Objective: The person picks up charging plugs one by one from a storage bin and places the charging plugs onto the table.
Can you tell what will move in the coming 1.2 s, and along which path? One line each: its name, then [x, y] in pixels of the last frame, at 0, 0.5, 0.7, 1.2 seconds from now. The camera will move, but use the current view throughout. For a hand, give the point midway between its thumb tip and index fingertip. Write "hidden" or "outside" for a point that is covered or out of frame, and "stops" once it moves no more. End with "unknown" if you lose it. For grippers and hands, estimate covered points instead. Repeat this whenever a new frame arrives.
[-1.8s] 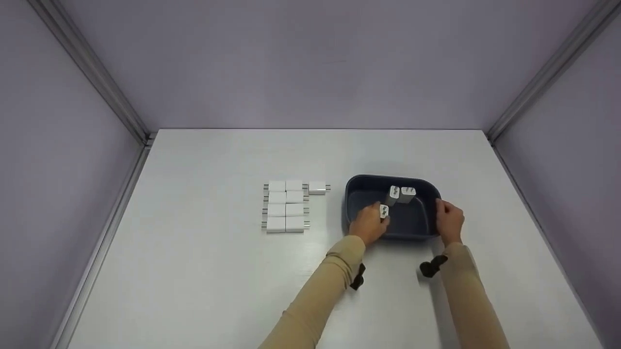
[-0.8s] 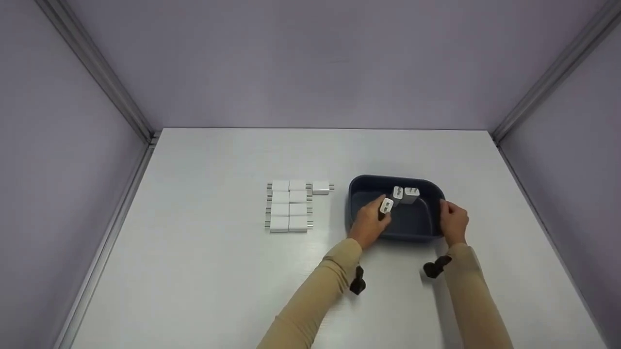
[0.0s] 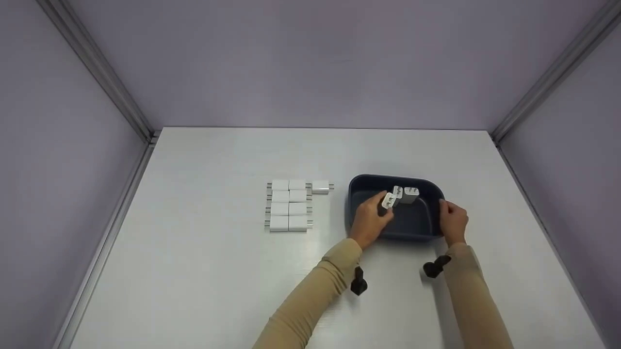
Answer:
white charging plug: [387, 202] [380, 198] [376, 194] [365, 190]
left hand: [388, 199] [381, 194] [376, 191] [366, 186]

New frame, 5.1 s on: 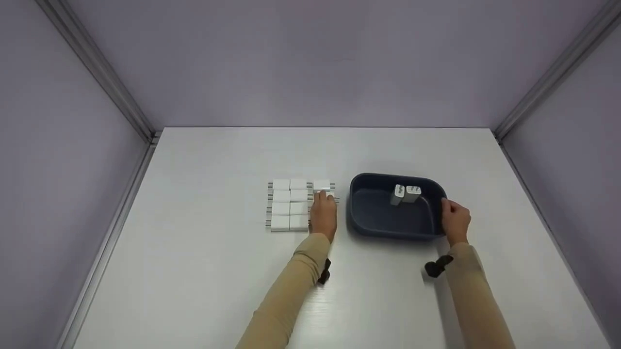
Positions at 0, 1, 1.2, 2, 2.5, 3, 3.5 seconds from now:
left hand: [328, 200] [331, 195] [334, 197] [350, 192] [355, 196] [355, 196] [368, 199]

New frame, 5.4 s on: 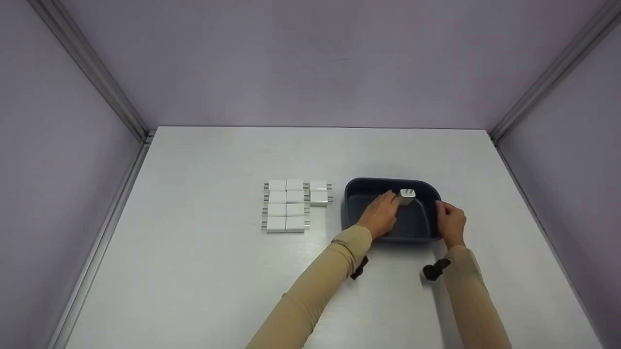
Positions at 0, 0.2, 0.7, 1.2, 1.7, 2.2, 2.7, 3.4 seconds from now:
white charging plug: [395, 199] [395, 200] [390, 205] [388, 207] [388, 206] [387, 200] [383, 201] [378, 205]
left hand: [397, 205] [395, 205] [389, 200] [387, 210] [389, 208] [390, 199] [385, 199] [381, 202]

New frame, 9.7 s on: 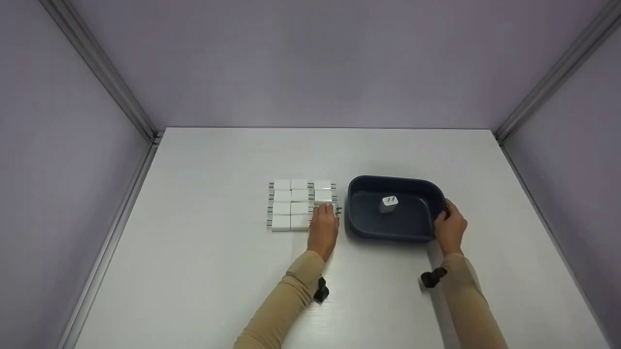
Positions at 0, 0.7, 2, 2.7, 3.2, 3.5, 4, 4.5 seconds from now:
left hand: [335, 210] [332, 211] [329, 209] [335, 211] [342, 209] [346, 209] [354, 208] [360, 208]

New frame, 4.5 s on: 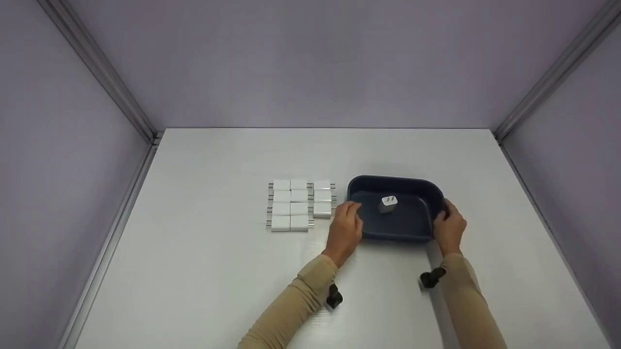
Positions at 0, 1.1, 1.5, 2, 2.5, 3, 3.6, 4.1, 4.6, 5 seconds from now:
left hand: [360, 208] [370, 209] [375, 208] [377, 205] [379, 205] [385, 205] [385, 201] stops

